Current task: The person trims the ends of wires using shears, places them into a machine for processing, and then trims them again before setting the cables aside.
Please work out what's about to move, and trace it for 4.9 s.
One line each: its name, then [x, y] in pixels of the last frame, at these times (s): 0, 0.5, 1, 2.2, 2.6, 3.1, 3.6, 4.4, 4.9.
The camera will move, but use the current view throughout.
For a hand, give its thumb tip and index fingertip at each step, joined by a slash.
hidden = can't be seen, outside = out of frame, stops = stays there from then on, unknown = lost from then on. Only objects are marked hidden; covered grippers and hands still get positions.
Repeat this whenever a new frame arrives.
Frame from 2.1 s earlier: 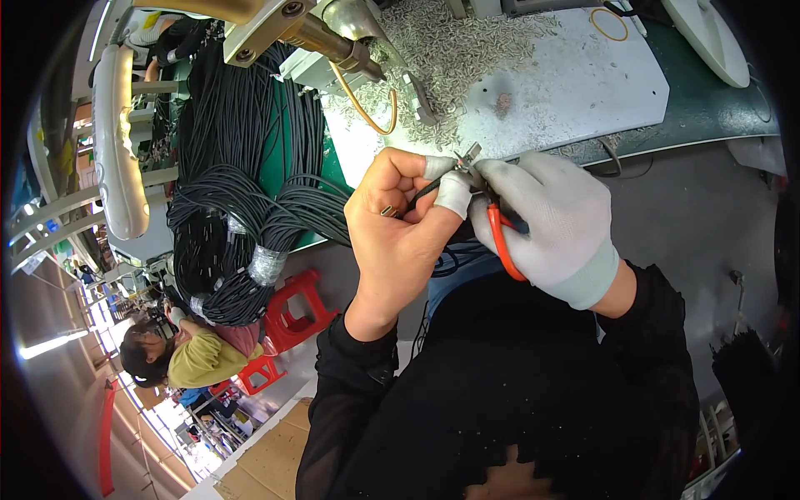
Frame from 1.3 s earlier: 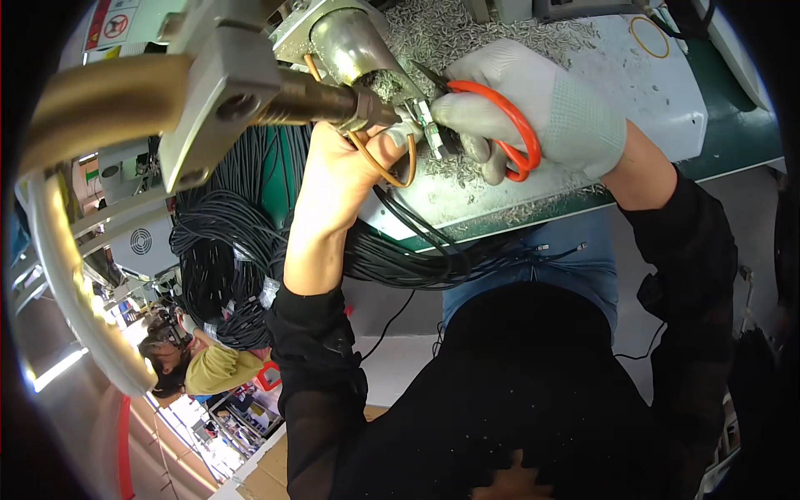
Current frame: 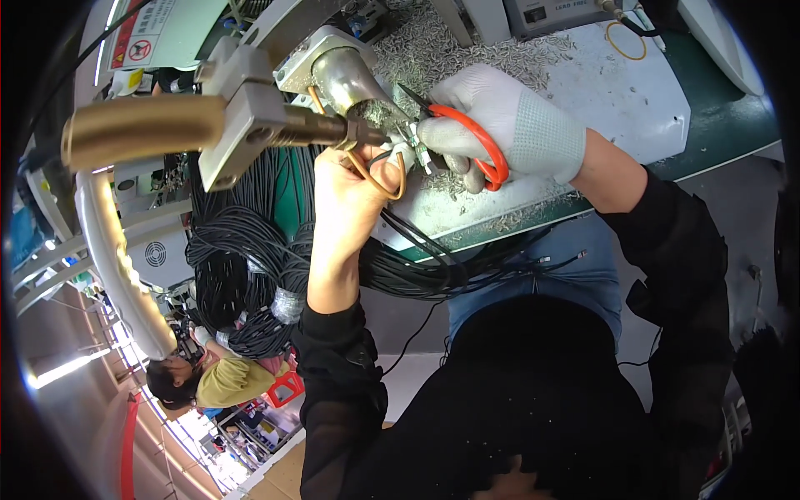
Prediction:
red-handled shears: [468, 132] [471, 131] [469, 134] [470, 129] [472, 133] [497, 146] [535, 280] [565, 248] [505, 311]
black cable with metal plug: [402, 225] [401, 224] [406, 227] [409, 224] [408, 226] [421, 226] hidden hidden hidden
black cable with metal plug: hidden hidden hidden hidden hidden hidden [484, 269] [501, 279] [461, 280]
left hand: [403, 151]/[397, 161] [408, 156]/[393, 161] [396, 176]/[380, 160] [404, 168]/[393, 161] [399, 173]/[395, 156] [375, 171]/[386, 164] [514, 277]/[496, 224] [467, 266]/[479, 259] [456, 281]/[453, 266]
right hand: [427, 141]/[453, 160] [431, 150]/[454, 161] [455, 178]/[438, 158] [437, 159]/[459, 154] [444, 170]/[445, 150] [475, 163]/[491, 164] [509, 273]/[523, 247] [512, 241]/[525, 285] [477, 292]/[498, 279]

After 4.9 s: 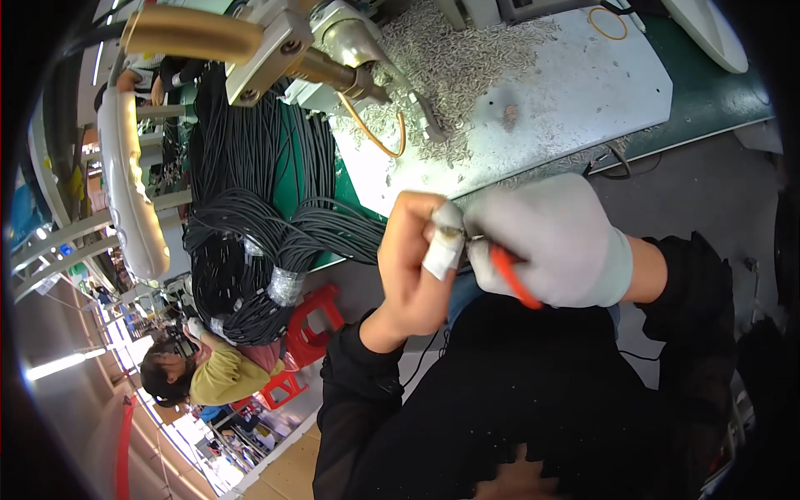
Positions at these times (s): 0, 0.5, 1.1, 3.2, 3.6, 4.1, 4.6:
red-handled shears: [505, 265] [499, 237] [498, 246] [459, 98] stops
black cable with metal plug: [460, 237] [420, 227] [428, 219] [374, 200] [372, 202] [372, 191] [375, 203]
left hand: [455, 240]/[451, 222] [450, 220]/[431, 206] [459, 214]/[440, 200] [393, 146]/[382, 133] [393, 148]/[383, 135] [346, 136]/[358, 112] [389, 140]/[387, 131]
right hand: [476, 244]/[496, 234] [492, 214]/[490, 196] [488, 224]/[490, 211] [417, 104]/[449, 121] stops

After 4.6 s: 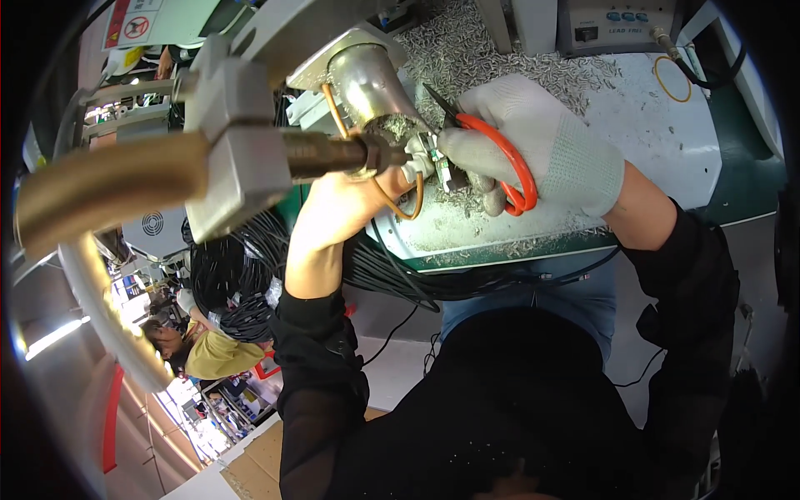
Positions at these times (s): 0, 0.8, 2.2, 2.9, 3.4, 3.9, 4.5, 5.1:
red-handled shears: [494, 142] [537, 207] [601, 316] [587, 335] [564, 316] [426, 350] [339, 306] [317, 172]
tied bundle of black cables: [262, 262] [299, 265] [245, 282] [274, 242] [285, 259] [268, 256] [288, 233] [224, 254]
left hand: [405, 167]/[404, 156] [507, 300]/[518, 247] [244, 188]/[230, 170] [290, 130]/[299, 138] [352, 170]/[322, 161] [269, 117]/[281, 119] [283, 97]/[303, 100] [131, 206]/[157, 185]
right hand: [446, 150]/[479, 169] [510, 191]/[536, 174] [590, 293]/[578, 274] [574, 319]/[568, 298] [552, 298]/[541, 285] [416, 339]/[401, 323] [317, 306]/[313, 290] [293, 157]/[317, 151]

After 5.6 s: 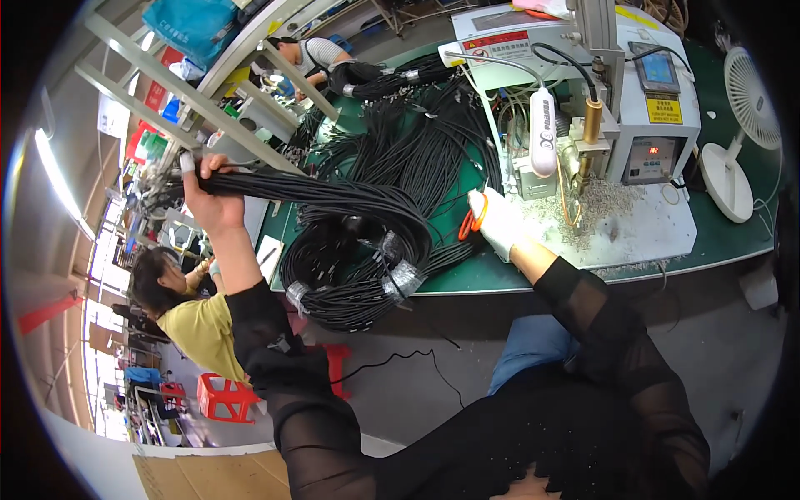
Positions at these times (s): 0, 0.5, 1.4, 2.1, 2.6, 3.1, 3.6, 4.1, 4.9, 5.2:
red-handled shears: [475, 215] [647, 305] [640, 353] [628, 295] [638, 299] [647, 308] [631, 289] [637, 323] [628, 289] [594, 222]
tied bundle of black cables: [381, 219] [312, 317] [483, 264] [488, 251] [525, 247] [547, 246] [550, 236] [551, 241] [509, 239] [498, 234]
left hand: [185, 163]/[196, 159] [526, 346]/[542, 337] [620, 382]/[631, 371] [577, 342]/[574, 323] [605, 322]/[602, 297] [600, 310]/[616, 294] [601, 290]/[595, 276] [615, 289]/[604, 274] [557, 255]/[550, 250] [558, 219]/[555, 216]
right hand: [472, 195]/[478, 204] [651, 287]/[640, 260] [626, 353]/[631, 323] [608, 300]/[599, 292] [630, 291]/[625, 302] [632, 301]/[634, 315] [620, 286]/[627, 275] [630, 318]/[634, 307] [613, 282]/[615, 287] [588, 221]/[590, 231]

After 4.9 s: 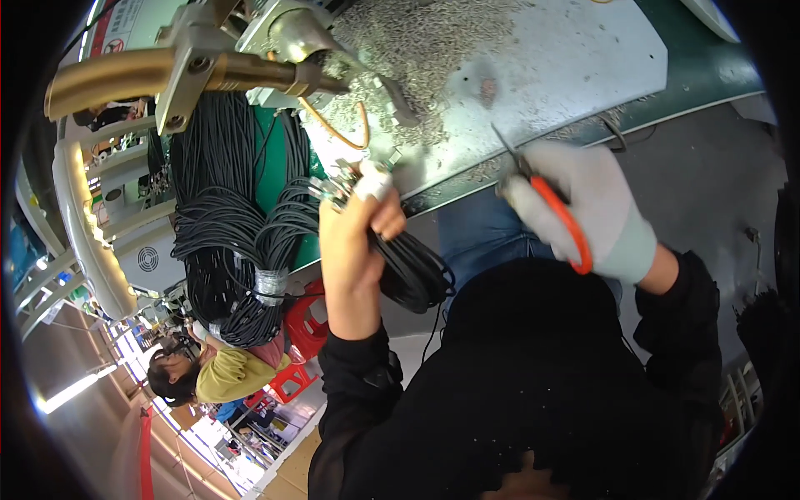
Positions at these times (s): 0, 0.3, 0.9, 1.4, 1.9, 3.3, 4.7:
red-handled shears: [545, 194] [437, 86] [433, 81] [431, 82] [432, 81] [610, 218] [533, 257]
tied bundle of black cables: [290, 219] [274, 222] [267, 213] [257, 222] [273, 216] [339, 229] [301, 238]
left hand: [386, 181]/[377, 173] [366, 119]/[362, 113] [370, 109]/[363, 108] [365, 122]/[360, 112] [362, 113]/[372, 114] [531, 237]/[530, 211] [486, 228]/[456, 212]
right hand: [509, 191]/[519, 193] [417, 95]/[438, 102] [393, 98]/[419, 97] [394, 91]/[429, 108] [398, 89]/[432, 102] [582, 209]/[569, 236] [536, 238]/[532, 216]

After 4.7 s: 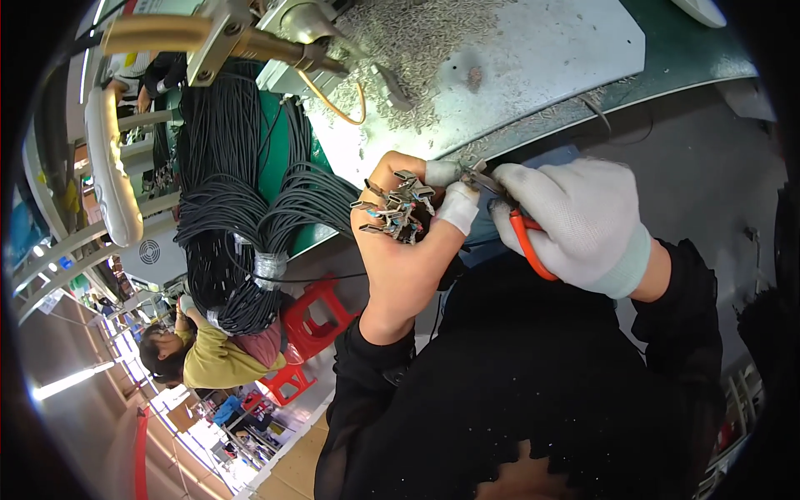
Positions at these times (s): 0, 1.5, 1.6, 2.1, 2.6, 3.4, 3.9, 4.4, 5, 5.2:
red-handled shears: [518, 222] [438, 75] [428, 67] [429, 72] [430, 74] [423, 68] [424, 73] [426, 76] [537, 148] [582, 184]
tied bundle of black cables: [300, 200] [276, 202] [273, 195] [271, 191] [271, 194] [267, 202] [269, 191] [273, 193] [294, 199] [317, 199]
left hand: [471, 194]/[442, 179] [352, 105]/[359, 106] [361, 97]/[363, 99] [366, 103]/[358, 107] [369, 107]/[361, 118] [369, 91]/[363, 99] [369, 104]/[348, 103] [361, 88]/[368, 107] [470, 205]/[446, 181] [497, 221]/[500, 196]
right hand: [520, 206]/[514, 181] [413, 84]/[426, 87] [401, 79]/[412, 90] [406, 94]/[406, 91] [428, 112]/[408, 88] [388, 76]/[421, 92] [392, 92]/[410, 89] [398, 93]/[415, 90] [484, 154]/[494, 160] [547, 153]/[545, 207]

